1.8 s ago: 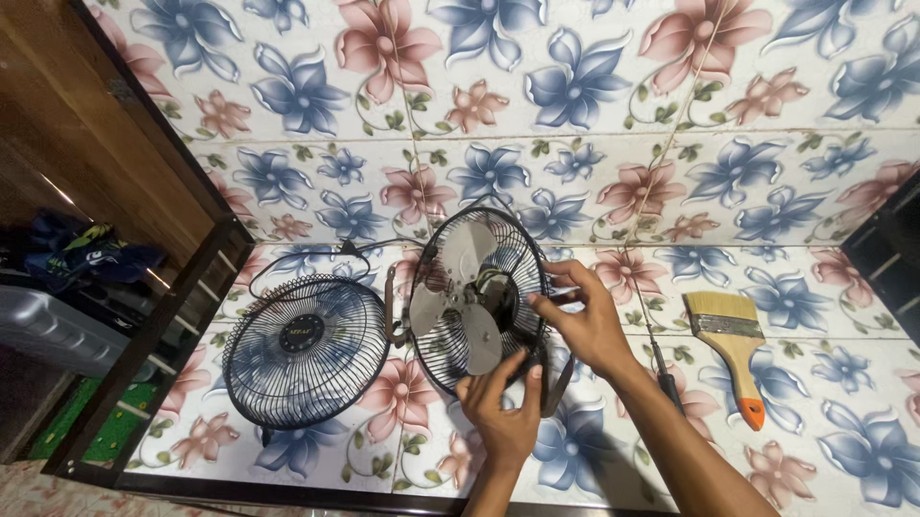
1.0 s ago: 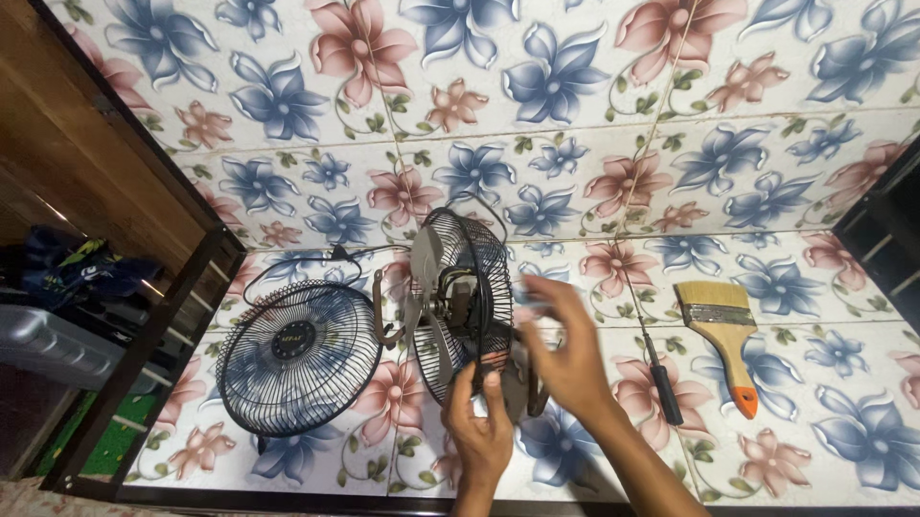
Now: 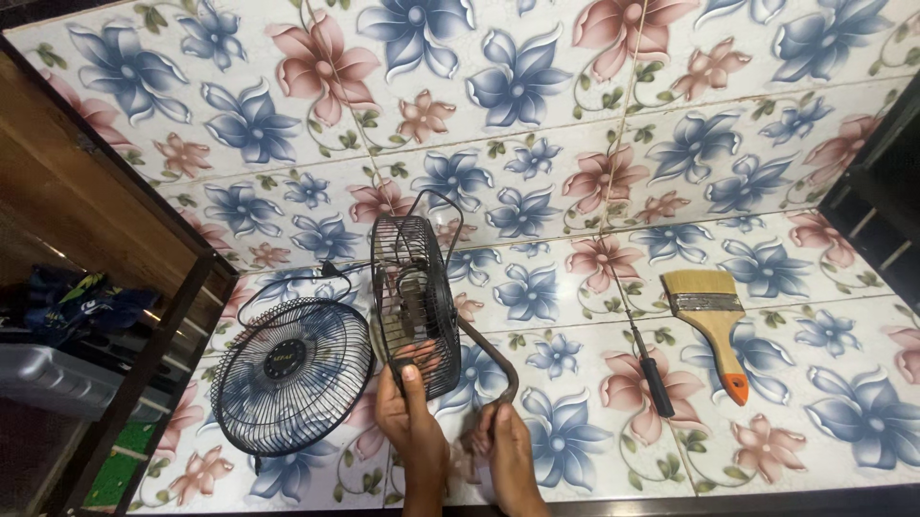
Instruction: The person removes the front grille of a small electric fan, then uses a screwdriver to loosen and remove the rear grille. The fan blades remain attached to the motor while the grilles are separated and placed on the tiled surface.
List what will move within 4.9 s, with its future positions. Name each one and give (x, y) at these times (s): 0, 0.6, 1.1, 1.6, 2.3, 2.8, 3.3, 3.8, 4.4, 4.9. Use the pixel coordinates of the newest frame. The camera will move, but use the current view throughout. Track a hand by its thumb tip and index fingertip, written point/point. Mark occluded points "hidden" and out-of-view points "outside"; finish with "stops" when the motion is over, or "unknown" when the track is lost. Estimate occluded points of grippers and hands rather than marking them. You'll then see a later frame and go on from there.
small black electric fan with exposed blades and metal stand: (414, 306) (393, 303) (378, 306) (390, 303) (397, 335) (430, 347) (480, 301) (480, 210) (549, 241) (552, 263)
left hand: (409, 367)/(419, 349) (368, 362)/(382, 345) (336, 363)/(350, 343) (350, 348)/(364, 330) (346, 367)/(363, 352) (355, 353)/(382, 333) (419, 249)/(432, 245) (386, 168)/(406, 160) (445, 258)/(468, 251) (479, 347)/(456, 308)
right hand: (505, 407)/(485, 431) (526, 389)/(503, 415) (526, 389)/(502, 414) (529, 388)/(503, 414) (531, 404)/(567, 370) (487, 429)/(507, 375) (547, 360)/(564, 309) (586, 241)/(575, 185) (634, 184)/(581, 148) (608, 197)/(560, 175)

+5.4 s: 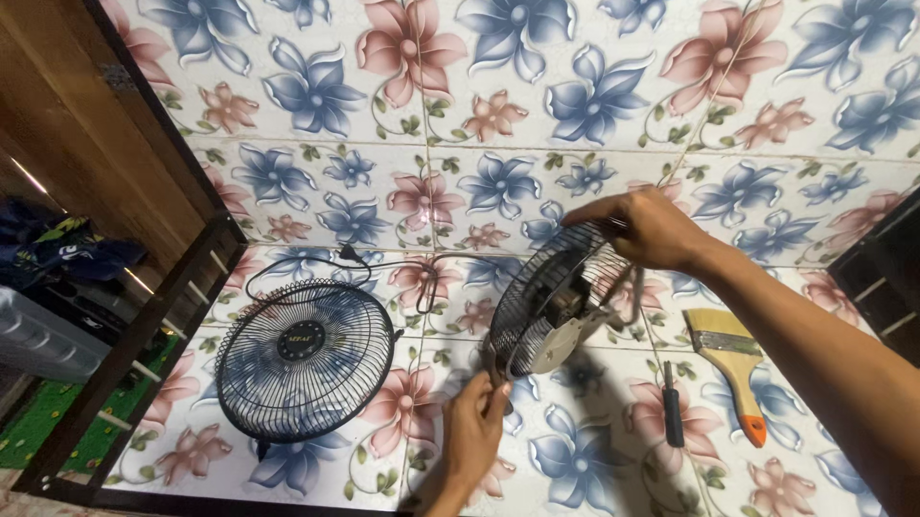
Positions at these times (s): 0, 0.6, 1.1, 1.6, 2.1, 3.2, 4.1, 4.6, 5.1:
small black electric fan with exposed blades and metal stand: (558, 299) (530, 308) (535, 290) (521, 296) (511, 304) (504, 309) (496, 311) (487, 311) (485, 310)
black-handled screwdriver: (671, 404) (671, 404) (671, 404) (671, 404) (671, 404) hidden (689, 418) (674, 428) (716, 371)
left hand: (507, 387)/(500, 390) (533, 442)/(516, 422) (523, 378)/(566, 361) (478, 389)/(516, 348) (485, 400)/(495, 344) (567, 335)/(529, 325) (548, 342)/(532, 338) (522, 339)/(509, 335) (498, 321)/(485, 321)
right hand: (612, 236)/(567, 220) (551, 233)/(519, 218) (556, 231)/(524, 215) (566, 242)/(557, 201) (519, 440)/(536, 410) (634, 383)/(633, 367) (687, 386)/(691, 375) (661, 443)/(657, 426) (700, 385)/(714, 361)

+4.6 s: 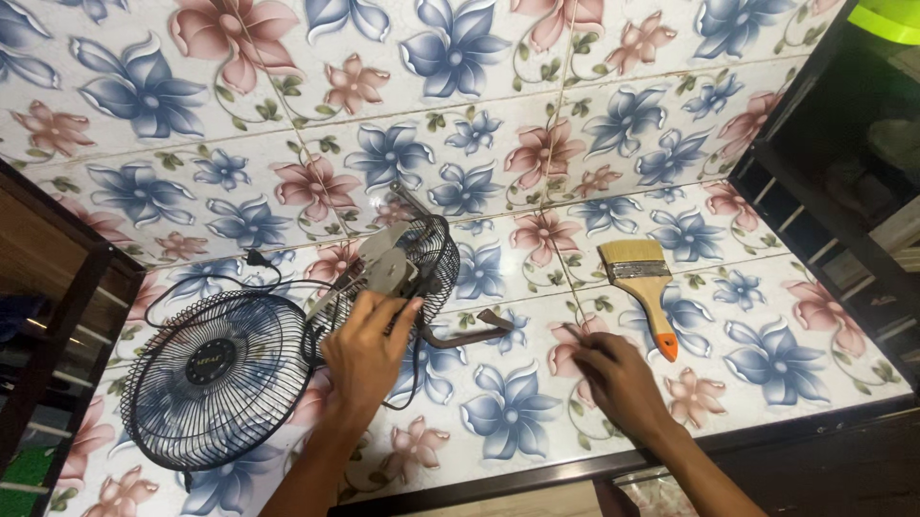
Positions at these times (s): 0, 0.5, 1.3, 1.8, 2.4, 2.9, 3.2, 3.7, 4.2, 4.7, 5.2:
small black electric fan with exposed blades and metal stand: (388, 284) (387, 284) (370, 278) (364, 266) (368, 281) (385, 299) (392, 306) (394, 305) (392, 306) (396, 304) (392, 297)
black-handled screwdriver: (589, 349) (620, 285) stops
left hand: (415, 305)/(404, 305) (387, 294)/(377, 297) (358, 285)/(346, 286) (364, 289)/(357, 290) (396, 314)/(390, 315) (441, 341)/(430, 338) (454, 351)/(442, 345) (396, 398)/(347, 400) (375, 369)/(337, 371) (393, 367)/(393, 372) (389, 362)/(406, 354)
right hand: (582, 365)/(576, 351) (610, 303)/(619, 277) (544, 265)/(537, 249) (435, 239)/(435, 237) (507, 267)/(516, 255) (515, 331)/(513, 322) (520, 327)/(518, 320) stops

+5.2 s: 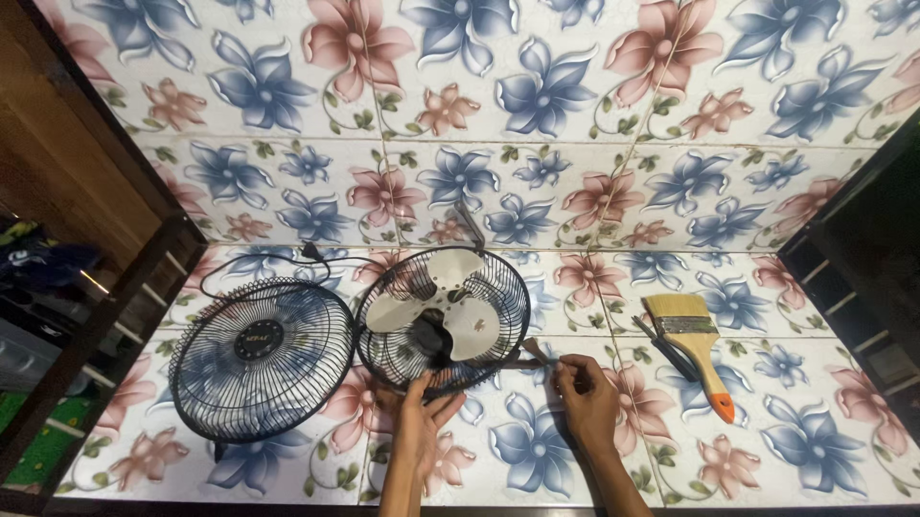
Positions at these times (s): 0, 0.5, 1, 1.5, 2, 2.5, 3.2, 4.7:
small black electric fan with exposed blades and metal stand: (443, 319) (432, 308) (434, 281) (425, 286) (441, 287) (465, 258) stops
left hand: (427, 380)/(443, 376) (419, 380)/(431, 377) (425, 356)/(440, 347) (418, 358)/(434, 343) (422, 365)/(442, 353) (450, 338)/(437, 320) (459, 329)/(445, 310) (457, 328)/(434, 307)
right hand: (560, 367)/(565, 362) (562, 367)/(566, 361) (547, 391)/(549, 385) (528, 354)/(528, 351) (536, 320)/(533, 320) (582, 310)/(587, 305) (556, 312)/(562, 302) (559, 316)/(555, 303)

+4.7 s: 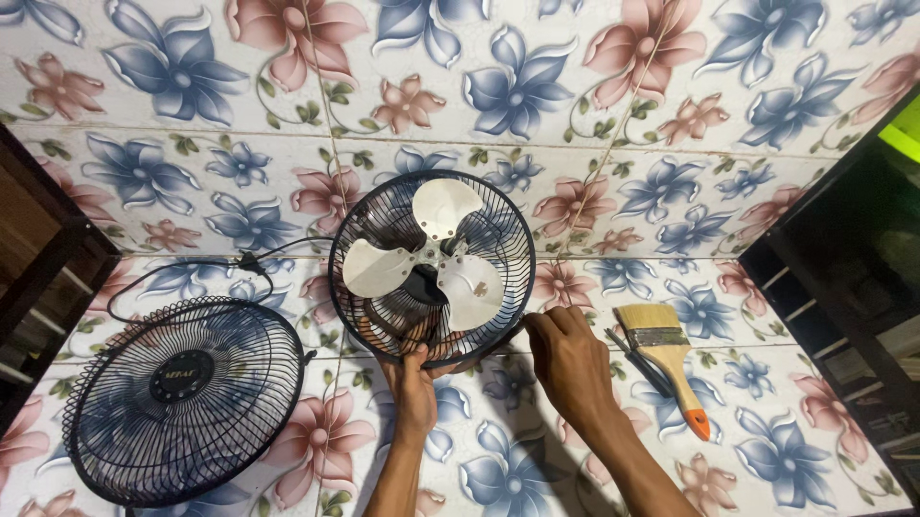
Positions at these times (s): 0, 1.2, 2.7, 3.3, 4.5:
black-handled screwdriver: (641, 363) (641, 363) (608, 368) (575, 357) (568, 349)
right hand: (534, 335)/(529, 321) (530, 323)/(527, 326) (606, 380)/(609, 358) (565, 367)/(569, 347) (561, 362)/(568, 343)

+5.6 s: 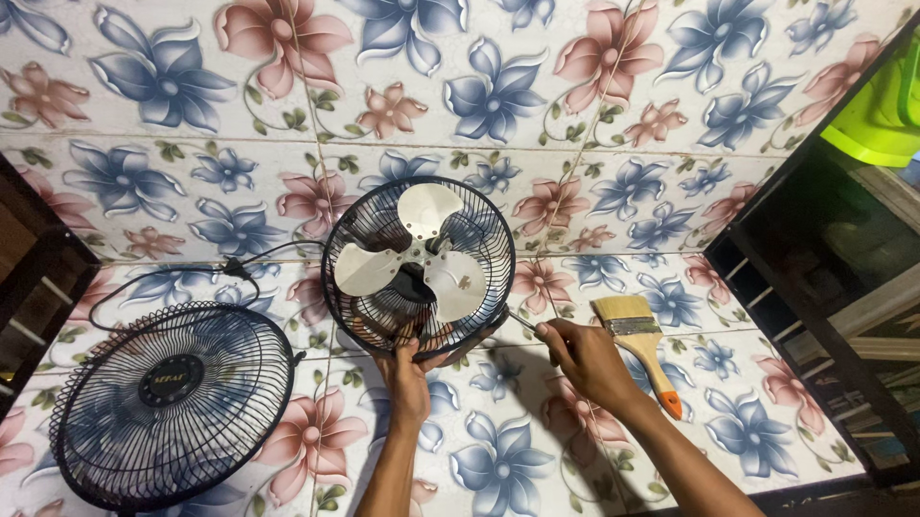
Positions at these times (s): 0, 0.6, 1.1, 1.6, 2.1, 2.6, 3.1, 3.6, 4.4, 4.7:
black-handled screwdriver: (546, 335) (547, 338) (548, 331) (546, 331) (546, 329) (544, 331) (539, 364) (569, 340) (524, 371) (521, 365)
left hand: (413, 343)/(388, 321) (411, 342)/(383, 321) (409, 341)/(383, 322) (411, 341)/(381, 320) (411, 341)/(382, 319) (409, 340)/(383, 320) (409, 341)/(381, 319) (407, 343)/(366, 325) (361, 347)/(344, 335) (276, 308)/(285, 300)
right hand: (537, 332)/(544, 339) (539, 343)/(555, 331) (540, 324)/(553, 335) (535, 321)/(543, 330) (534, 330)/(548, 327) (531, 335)/(547, 332) (524, 358)/(523, 368) (560, 344)/(567, 323) (524, 372)/(530, 362) (521, 369)/(529, 358)

